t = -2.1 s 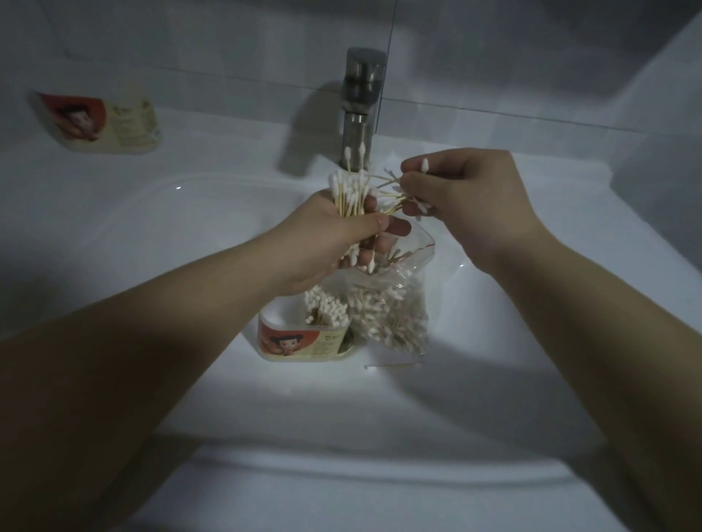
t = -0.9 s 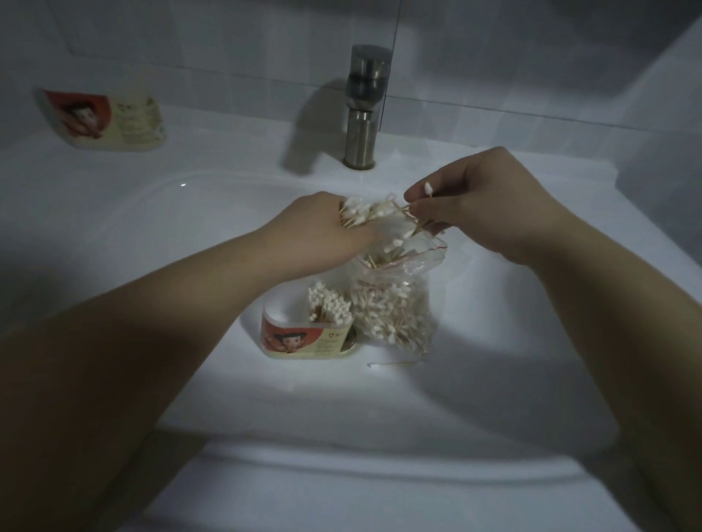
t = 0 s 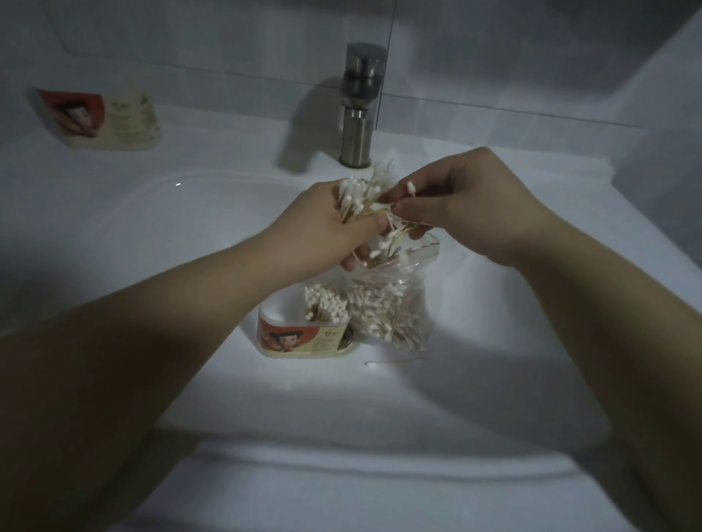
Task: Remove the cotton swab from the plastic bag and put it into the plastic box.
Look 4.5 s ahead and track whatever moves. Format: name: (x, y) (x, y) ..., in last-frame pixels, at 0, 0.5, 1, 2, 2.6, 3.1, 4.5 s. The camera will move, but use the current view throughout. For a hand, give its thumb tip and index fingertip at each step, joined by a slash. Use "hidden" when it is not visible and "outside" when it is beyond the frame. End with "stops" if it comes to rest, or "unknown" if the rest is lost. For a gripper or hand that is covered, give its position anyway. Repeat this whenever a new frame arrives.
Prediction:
small bunch of cotton swabs: (401, 217) (411, 206) (396, 224) (395, 197) (417, 175) (394, 192) (393, 190)
left hand: (384, 217)/(389, 210) (369, 210)/(372, 226) (388, 224)/(382, 230) (392, 226)/(384, 238) (377, 208)/(381, 218) (380, 207)/(390, 222) (391, 220)/(381, 226)
right hand: (401, 207)/(392, 197) (412, 194)/(408, 183) (394, 214)/(383, 206) (389, 191)/(385, 184) (430, 153)/(429, 132) (398, 169)/(388, 179) (383, 190)/(380, 197)

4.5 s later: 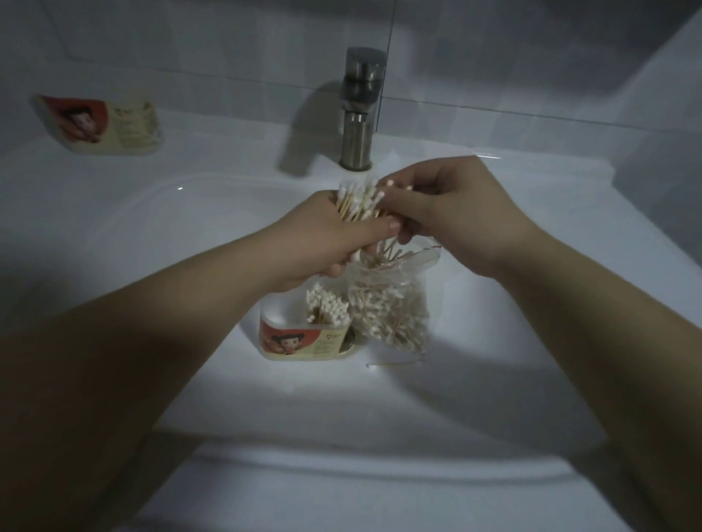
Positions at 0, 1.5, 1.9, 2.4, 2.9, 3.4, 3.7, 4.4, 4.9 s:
large bundle of cotton swabs: (358, 207) (331, 178) (343, 196) (348, 201) (347, 204) (352, 222) (356, 222) (347, 219) (330, 201)
left hand: (391, 223)/(381, 229) (369, 165)/(364, 190) (371, 183)/(382, 204) (385, 205)/(400, 202) (387, 216)/(394, 216) (389, 223)/(404, 232) (383, 228)/(400, 228) (389, 210)/(389, 214) (358, 214)/(344, 220)
right hand: (383, 193)/(380, 200) (373, 211)/(380, 239) (358, 248)/(393, 220) (346, 266)/(347, 151) (349, 273)/(347, 156) (342, 279)/(337, 162) (332, 284)/(330, 181) (343, 268)/(340, 170) (380, 258)/(368, 252)

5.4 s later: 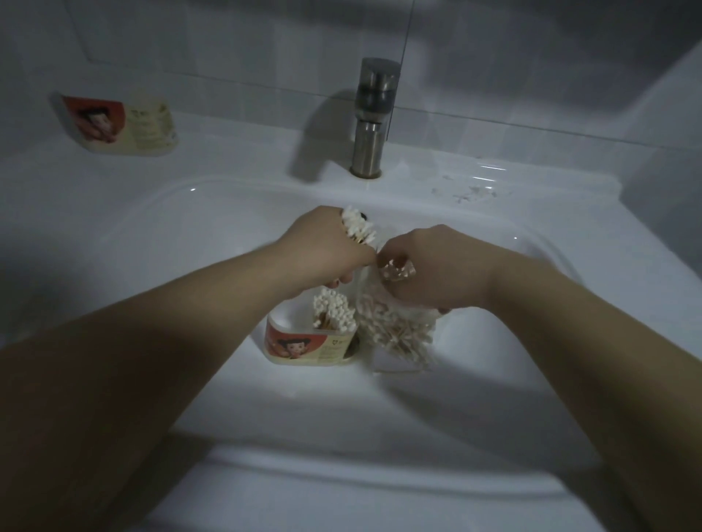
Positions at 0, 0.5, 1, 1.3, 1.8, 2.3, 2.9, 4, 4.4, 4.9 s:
large bundle of cotton swabs: (358, 229) (368, 225) (368, 241) (365, 238) (367, 235) (363, 229) (349, 180) (368, 224) (369, 228) (356, 226)
small bunch of cotton swabs: hidden hidden hidden (402, 254) (405, 247) (403, 245) (418, 217) (408, 216) (415, 215) (430, 203)
left hand: (370, 255)/(360, 256) (384, 246)/(373, 247) (370, 261)/(361, 257) (371, 259)/(358, 259) (382, 253)/(368, 259) (388, 244)/(372, 251) (378, 186)/(364, 192) (390, 251)/(409, 241) (391, 253)/(397, 255) (372, 255)/(365, 250)
right hand: (379, 275)/(371, 269) (385, 280)/(379, 284) (385, 273)/(395, 284) (397, 245)/(393, 257) (401, 230)/(404, 246) (398, 234)/(393, 239) (409, 202)/(410, 216) (394, 209)/(397, 217) (404, 212)/(405, 220) (429, 192)/(424, 196)

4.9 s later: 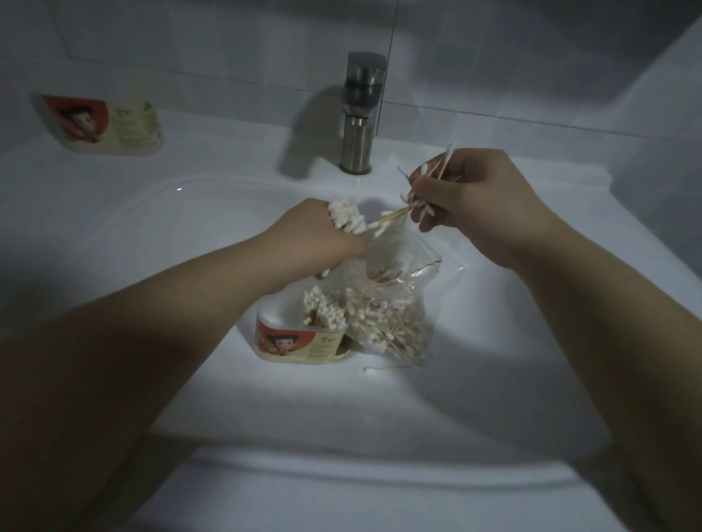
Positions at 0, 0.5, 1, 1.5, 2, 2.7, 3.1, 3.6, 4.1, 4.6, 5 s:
large bundle of cotton swabs: (346, 222) (337, 208) (336, 213) (352, 211) (357, 217) (348, 203) (343, 196) (334, 186) (352, 207) (352, 214) (340, 204)
small bunch of cotton swabs: (419, 197) (394, 216) (389, 221) (404, 201) (412, 190) (407, 200) (404, 209) (401, 226) (382, 207) hidden hidden
left hand: (362, 251)/(354, 246) (381, 208)/(372, 220) (375, 204)/(376, 208) (380, 214)/(388, 218) (389, 232)/(380, 239) (378, 208)/(383, 218) (373, 198)/(368, 210) (364, 192)/(365, 204) (383, 219)/(390, 220) (385, 218)/(385, 228) (369, 207)/(362, 218)
right hand: (418, 186)/(413, 190) (388, 207)/(387, 213) (382, 213)/(385, 220) (401, 193)/(398, 198) (404, 191)/(398, 193) (390, 205)/(384, 209) (384, 211)/(391, 230) (392, 186)/(379, 216) (392, 183)/(375, 209) (389, 207)/(366, 185) (377, 273)/(367, 277)

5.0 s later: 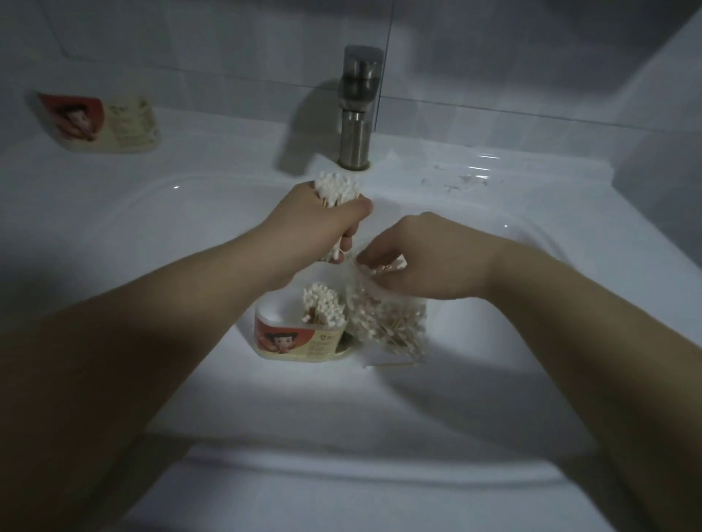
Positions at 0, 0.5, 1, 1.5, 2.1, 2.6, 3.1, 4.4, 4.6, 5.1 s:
large bundle of cotton swabs: (338, 201) (359, 224) (360, 226) (355, 219) (349, 209) (351, 209) (363, 216) (351, 209) stops
small bunch of cotton swabs: hidden hidden hidden (397, 265) (400, 225) (394, 207) (397, 199) (389, 190) (405, 186) (385, 206)
left hand: (367, 203)/(360, 214) (387, 235)/(375, 251) (386, 236)/(382, 251) (376, 230)/(375, 241) (371, 220)/(367, 232) (387, 224)/(391, 209) (390, 231)/(392, 228) (382, 207)/(378, 230) (381, 206)/(376, 224) (382, 209)/(388, 223)
right hand: (376, 269)/(366, 274) (366, 291)/(364, 284) (383, 279)/(391, 290) (395, 248)/(405, 268) (401, 204)/(396, 220) (405, 194)/(405, 213) (396, 197)/(385, 204) (410, 197)/(394, 180) (424, 200)/(395, 171) (390, 193)/(394, 189)

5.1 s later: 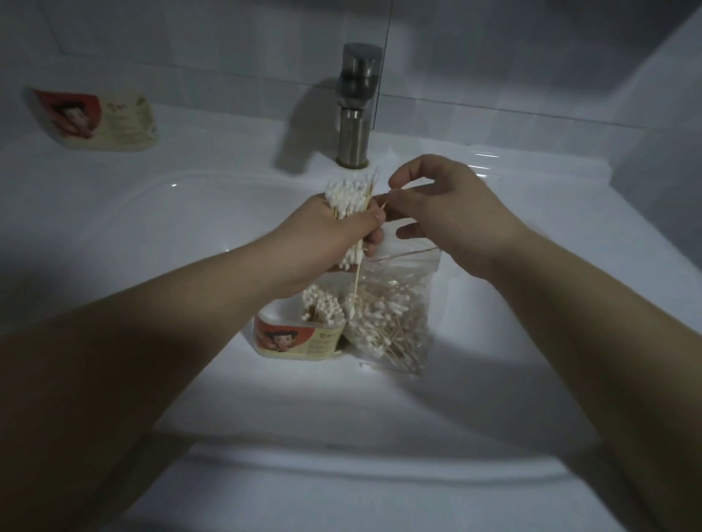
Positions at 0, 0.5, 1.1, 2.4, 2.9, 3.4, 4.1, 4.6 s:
large bundle of cotton swabs: (350, 207) (331, 189) (315, 181) (341, 211) (328, 199) (336, 207) (360, 228) (359, 237)
clear plastic bag of cotton swabs: (389, 310) (389, 310) (389, 310) (389, 310) (389, 310) (389, 324) (392, 326) (390, 320)
left hand: (381, 208)/(386, 221) (362, 184)/(358, 196) (346, 170)/(342, 183) (379, 198)/(389, 196) (366, 189)/(364, 194) (373, 203)/(365, 209) (392, 239)/(392, 249) (384, 256)/(379, 268)
right hand: (389, 191)/(393, 187) (365, 255)/(365, 266) (363, 224)/(375, 243) (346, 263)/(349, 162) (351, 224)/(352, 183) (373, 290)/(355, 282) (391, 273)/(397, 280) (391, 254)/(378, 251)

